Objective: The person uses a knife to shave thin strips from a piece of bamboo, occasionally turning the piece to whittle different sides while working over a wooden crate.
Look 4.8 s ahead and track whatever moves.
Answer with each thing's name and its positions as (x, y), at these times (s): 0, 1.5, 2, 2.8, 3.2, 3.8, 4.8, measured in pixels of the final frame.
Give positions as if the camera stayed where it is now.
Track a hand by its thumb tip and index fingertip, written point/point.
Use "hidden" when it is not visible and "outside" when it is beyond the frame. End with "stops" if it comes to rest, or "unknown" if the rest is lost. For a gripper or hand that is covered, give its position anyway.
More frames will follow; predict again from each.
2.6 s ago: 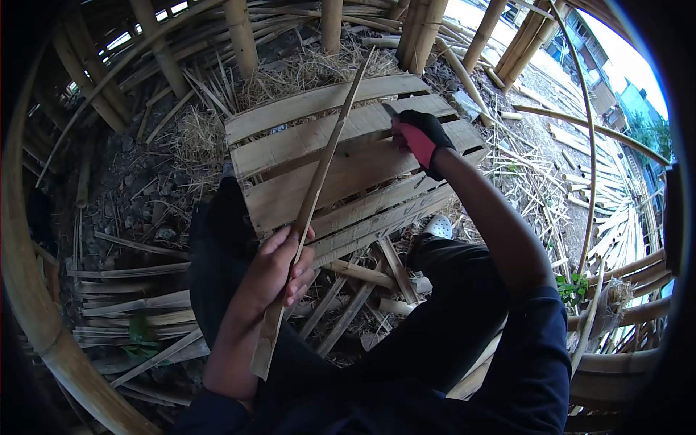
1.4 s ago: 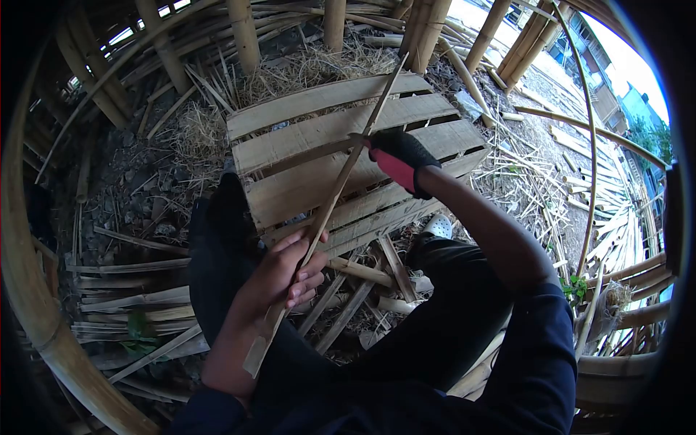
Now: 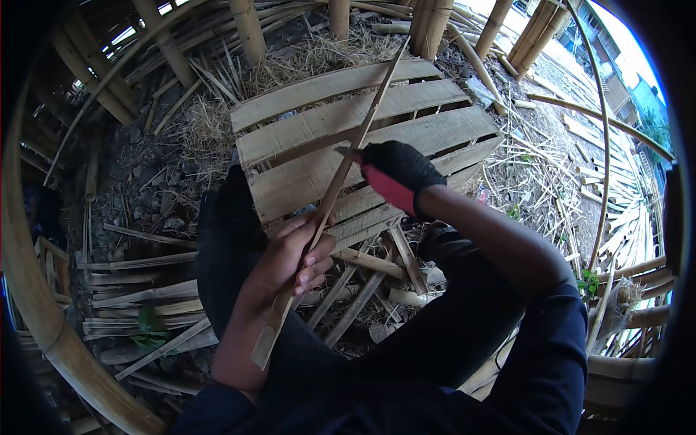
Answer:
long thin bamboo strip: (336, 187) (376, 167) (381, 152) (381, 150) (380, 153) (384, 148) (386, 147)
small knife: (349, 153) (401, 103) (403, 120) (398, 124) (375, 143) (403, 130) (359, 158)
right hand: (354, 164)/(360, 172) (411, 116)/(409, 112) (409, 136)/(413, 139) (401, 129)/(408, 147) (387, 154)/(390, 155) (404, 137)/(410, 155) (372, 165)/(380, 189)

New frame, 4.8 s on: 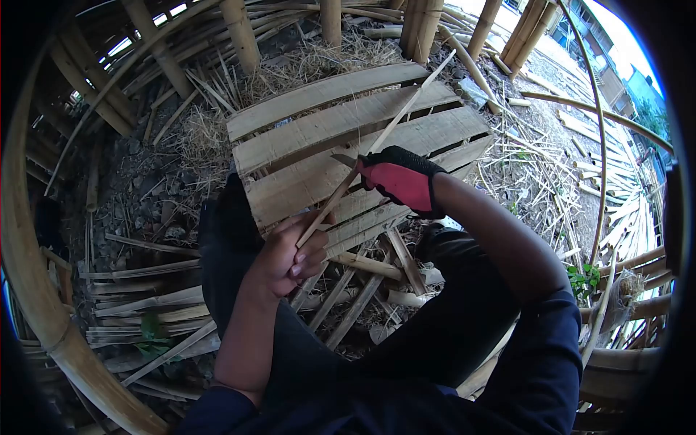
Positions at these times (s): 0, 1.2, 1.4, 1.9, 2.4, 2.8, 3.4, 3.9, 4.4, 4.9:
small knife: (349, 162) (352, 162) (351, 165) (345, 164) (346, 163) (340, 168) (335, 177) (345, 170) (336, 180) (334, 196)
left hand: (313, 218)/(332, 224) (315, 206)/(341, 209) (315, 208)/(341, 210) (311, 205)/(338, 208) (316, 206)/(341, 209) (313, 212)/(339, 214) (315, 217)/(337, 220) (329, 208)/(342, 218) (320, 213)/(332, 226) (329, 205)/(334, 220)
right hand: (361, 169)/(370, 191) (369, 178)/(375, 183) (367, 182)/(374, 187) (359, 164)/(363, 197) (345, 167)/(360, 193) (345, 184)/(349, 190) (338, 190)/(347, 201) (348, 178)/(363, 193) (341, 190)/(350, 194) (344, 205)/(324, 175)

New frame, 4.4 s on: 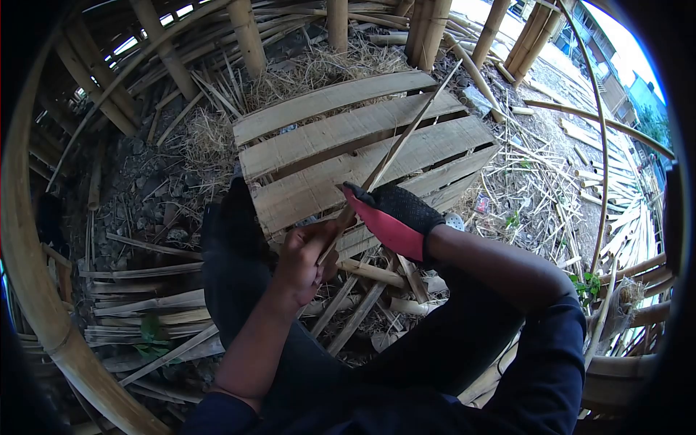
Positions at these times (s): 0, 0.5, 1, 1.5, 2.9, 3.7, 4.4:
long thin bamboo strip: (386, 161) (390, 156) (383, 170) (393, 158) (372, 166) (370, 167) (378, 170)
small knife: (345, 189) (343, 205) (380, 121) (407, 107) (346, 176) (414, 116) (402, 130)
left hand: (328, 222)/(340, 235) (338, 214)/(342, 229) (343, 218)/(364, 214) (340, 221)/(362, 219) (310, 219)/(336, 230) (324, 224)/(347, 235) (328, 224)/(352, 228)
right hand: (350, 199)/(358, 203) (354, 214)/(334, 184) (381, 130)/(387, 184) (405, 116)/(401, 137) (364, 190)/(340, 204) (418, 134)/(415, 138) (405, 135)/(418, 153)

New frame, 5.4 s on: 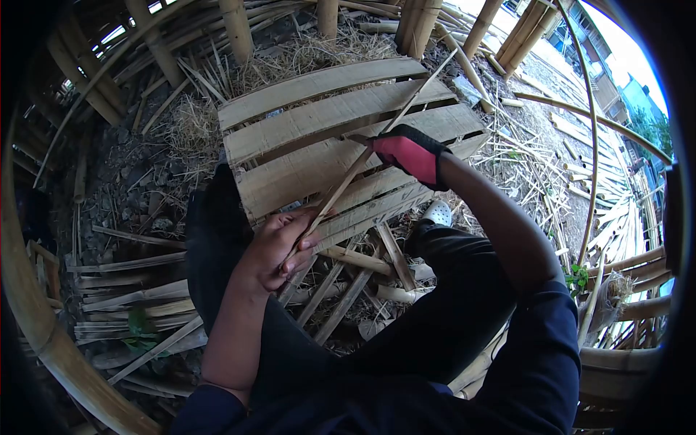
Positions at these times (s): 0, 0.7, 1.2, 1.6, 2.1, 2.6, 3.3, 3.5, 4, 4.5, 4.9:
small knife: (363, 140) (395, 120) (376, 130) (389, 123) (364, 143) (383, 132) (380, 133) (356, 157) (361, 154) (381, 135) (365, 155)
left hand: (310, 211)/(334, 215) (312, 215)/(335, 218) (310, 211)/(336, 215) (315, 212)/(339, 215) (317, 211)/(340, 215) (323, 210)/(344, 213) (316, 214)/(338, 217) (321, 211)/(342, 214) stops
right hand: (375, 138)/(396, 159) (392, 124)/(409, 144) (382, 133)/(396, 151) (391, 130)/(405, 149) (372, 151)/(381, 160) (393, 141)/(404, 158) (390, 143)/(404, 160) (364, 166)/(377, 181) (372, 162)/(383, 178) (386, 150)/(398, 168) (374, 165)/(386, 184)

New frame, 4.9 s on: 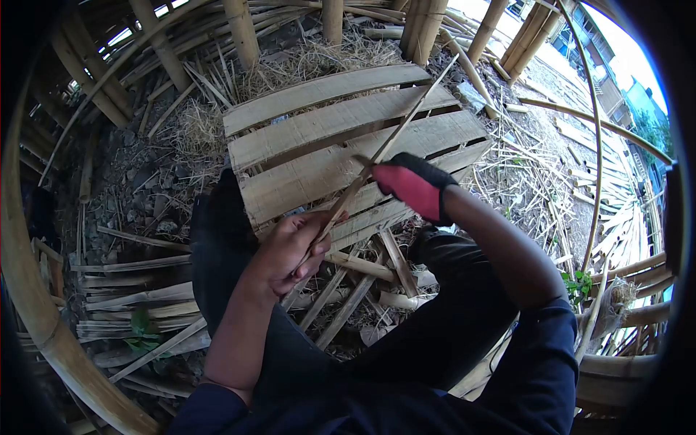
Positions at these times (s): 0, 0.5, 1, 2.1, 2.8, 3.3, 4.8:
long thin bamboo strip: (372, 162) (371, 164) (364, 162) (370, 147) (373, 148) (370, 149) (377, 148)
small knife: (367, 162) (359, 167) (375, 120) (360, 150) (374, 138) (363, 150) (346, 165)
left hand: (327, 220)/(346, 218) (322, 219)/(341, 223) (314, 217)/(338, 219) (307, 210)/(333, 216) (314, 207)/(340, 212) (311, 210)/(338, 215) (318, 212)/(346, 216)
right hand: (375, 172)/(388, 192) (369, 174)/(385, 195) (373, 143)/(377, 153) (370, 157)/(389, 181) (377, 145)/(395, 166) (374, 159)/(386, 181) (341, 174)/(362, 184)

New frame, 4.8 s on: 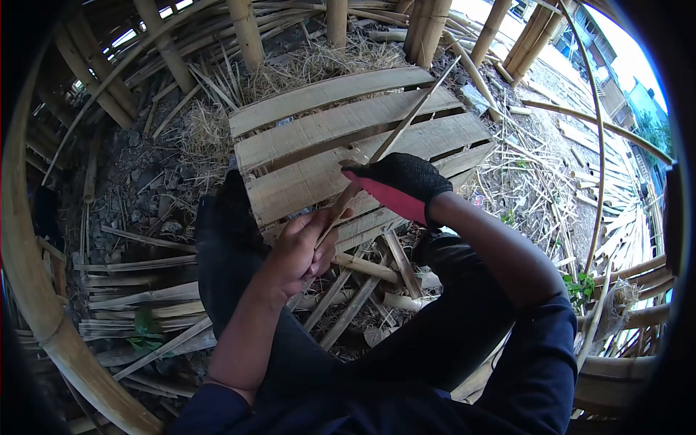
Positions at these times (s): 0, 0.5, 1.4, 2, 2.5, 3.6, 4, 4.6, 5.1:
small knife: (352, 166) (369, 208) (395, 133) (377, 147) (352, 171) (358, 167) (407, 275) (392, 121) (396, 126)
right hand: (348, 175)/(368, 185) (379, 215)/(374, 215) (398, 137)/(413, 154) (379, 156)/(391, 168) (356, 183)/(364, 189) (371, 171)/(351, 165) (407, 257)/(427, 244) (398, 135)/(397, 140) (401, 133)/(415, 152)

